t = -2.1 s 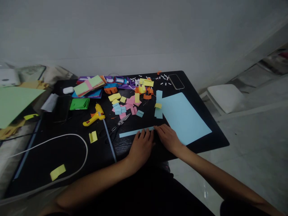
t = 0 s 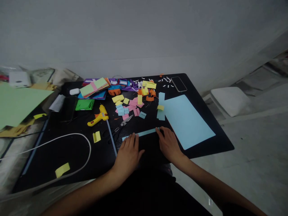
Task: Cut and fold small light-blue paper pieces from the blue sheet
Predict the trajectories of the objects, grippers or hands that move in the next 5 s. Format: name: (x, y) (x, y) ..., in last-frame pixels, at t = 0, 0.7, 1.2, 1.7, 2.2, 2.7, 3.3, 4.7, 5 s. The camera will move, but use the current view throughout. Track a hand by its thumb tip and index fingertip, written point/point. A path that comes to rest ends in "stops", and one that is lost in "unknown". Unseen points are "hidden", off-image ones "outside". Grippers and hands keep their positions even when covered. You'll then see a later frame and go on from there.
light-blue paper strip: (141, 134) (135, 136) (131, 128) (132, 127) (133, 129) (128, 127) (136, 121) stops
left hand: (141, 149)/(138, 135) (126, 141)/(126, 140) (127, 123)/(126, 120) (130, 117)/(128, 118) (132, 119)/(129, 122) (127, 115)/(126, 122) (134, 127)/(139, 128) (140, 127)/(140, 130) (139, 130)/(140, 129)
right hand: (163, 138)/(156, 128) (146, 137)/(142, 131) (138, 135)/(135, 132) (130, 131)/(132, 127) (130, 132)/(136, 128) (131, 140)/(132, 135) (139, 119)/(135, 119) (137, 118)/(136, 117) (137, 117)/(136, 117)

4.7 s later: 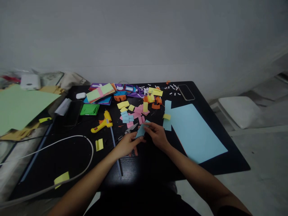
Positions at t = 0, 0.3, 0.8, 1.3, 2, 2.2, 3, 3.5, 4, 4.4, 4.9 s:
light-blue paper strip: (141, 131) (141, 131) (138, 140) (140, 139) (142, 141) (141, 142) (132, 129) (134, 126) (134, 127) (135, 126) (135, 124)
left hand: (145, 137)/(144, 139) (144, 140)/(145, 139) (137, 132)/(139, 128) (136, 131)/(137, 128) (138, 132)/(138, 131) (138, 132)/(137, 129) (125, 123)/(125, 125) (125, 123)/(125, 124) (125, 124)/(126, 125) (125, 123)/(125, 125) (127, 122)/(126, 124)
right hand: (143, 127)/(141, 125) (143, 127)/(141, 126) (139, 132)/(143, 130) (140, 131)/(141, 131) (139, 132)/(140, 132) (139, 133)/(139, 133) (138, 133)/(141, 134) (143, 127)/(148, 122) (141, 129)/(144, 129) (144, 125)/(147, 125) (142, 129)/(144, 119)

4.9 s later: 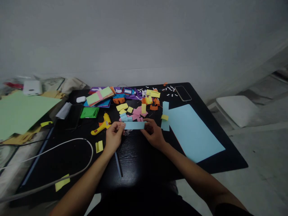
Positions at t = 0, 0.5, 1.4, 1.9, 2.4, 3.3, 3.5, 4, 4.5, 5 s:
light-blue paper strip: (134, 125) (135, 125) (136, 124) (137, 126) (139, 140) (136, 142) (135, 142) (135, 138) stops
left hand: (126, 124)/(125, 126) (127, 124)/(126, 126) (126, 124)/(126, 126) (126, 126)/(128, 127) (137, 136)/(138, 127) (136, 133)/(138, 129) (136, 132)/(138, 130) (138, 134)/(137, 133) stops
right hand: (141, 130)/(143, 120) (143, 129)/(143, 124) (144, 126)/(144, 119) (145, 123)/(145, 123) (141, 128)/(141, 129) (140, 134)/(139, 130) (140, 133)/(139, 130) (137, 133)/(139, 132) stops

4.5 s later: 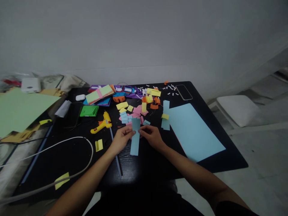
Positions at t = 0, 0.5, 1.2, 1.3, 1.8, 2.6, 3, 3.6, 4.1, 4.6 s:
light-blue paper strip: (135, 137) (137, 138) (138, 140) (138, 140) (138, 139) (135, 131) (135, 127) stops
left hand: (138, 132)/(138, 132) (139, 132)/(137, 132) (137, 131)/(136, 132) (137, 131)/(135, 131) (134, 130)/(136, 130) (130, 125)/(130, 126) (129, 124)/(128, 124) (130, 126)/(129, 127) stops
right hand: (137, 132)/(138, 131) (138, 132)/(139, 132) (139, 132)/(140, 129) (139, 132)/(140, 129) (141, 127)/(139, 128) (137, 133)/(138, 131) (140, 128)/(141, 127) (141, 127)/(142, 130) stops

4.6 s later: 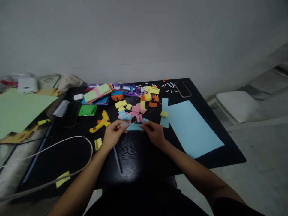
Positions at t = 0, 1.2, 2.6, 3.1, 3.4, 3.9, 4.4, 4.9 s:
light-blue paper strip: (134, 127) (134, 124) (133, 131) (140, 141) (139, 142) (139, 148) (137, 146) (137, 143)
left hand: (129, 125)/(128, 125) (125, 121)/(125, 124) (126, 123)/(126, 126) (134, 131)/(133, 133) (133, 131)/(133, 134) (136, 135)/(136, 138) (135, 135)/(135, 137) (133, 132)/(132, 135)
right hand: (141, 125)/(141, 128) (142, 122)/(142, 124) (136, 135)/(137, 135) (136, 133)/(137, 135) (136, 133)/(136, 133) (138, 136)/(138, 136) (139, 135)/(140, 136) (139, 135)/(137, 130)

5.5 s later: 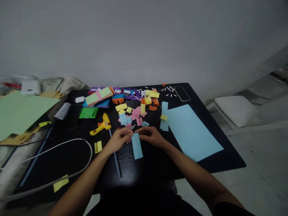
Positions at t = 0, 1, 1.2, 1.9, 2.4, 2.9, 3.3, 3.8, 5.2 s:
light-blue paper strip: (137, 146) (135, 147) (135, 147) (137, 136) (136, 131) (136, 134) (135, 133) (137, 129) (135, 127)
left hand: (135, 134)/(133, 136) (135, 133)/(133, 137) (135, 133)/(134, 137) (134, 133)/(130, 130) (135, 134)/(135, 130) (135, 134)/(134, 132) (132, 133)/(130, 131) (131, 128)/(130, 128) (128, 126)/(128, 128)
right hand: (138, 137)/(135, 133) (138, 137)/(135, 133) (138, 138)/(135, 133) (138, 133)/(142, 128) (137, 135)/(137, 129) (138, 134)/(137, 132) (136, 138)/(137, 126) (140, 130)/(141, 126) (142, 126)/(143, 124)

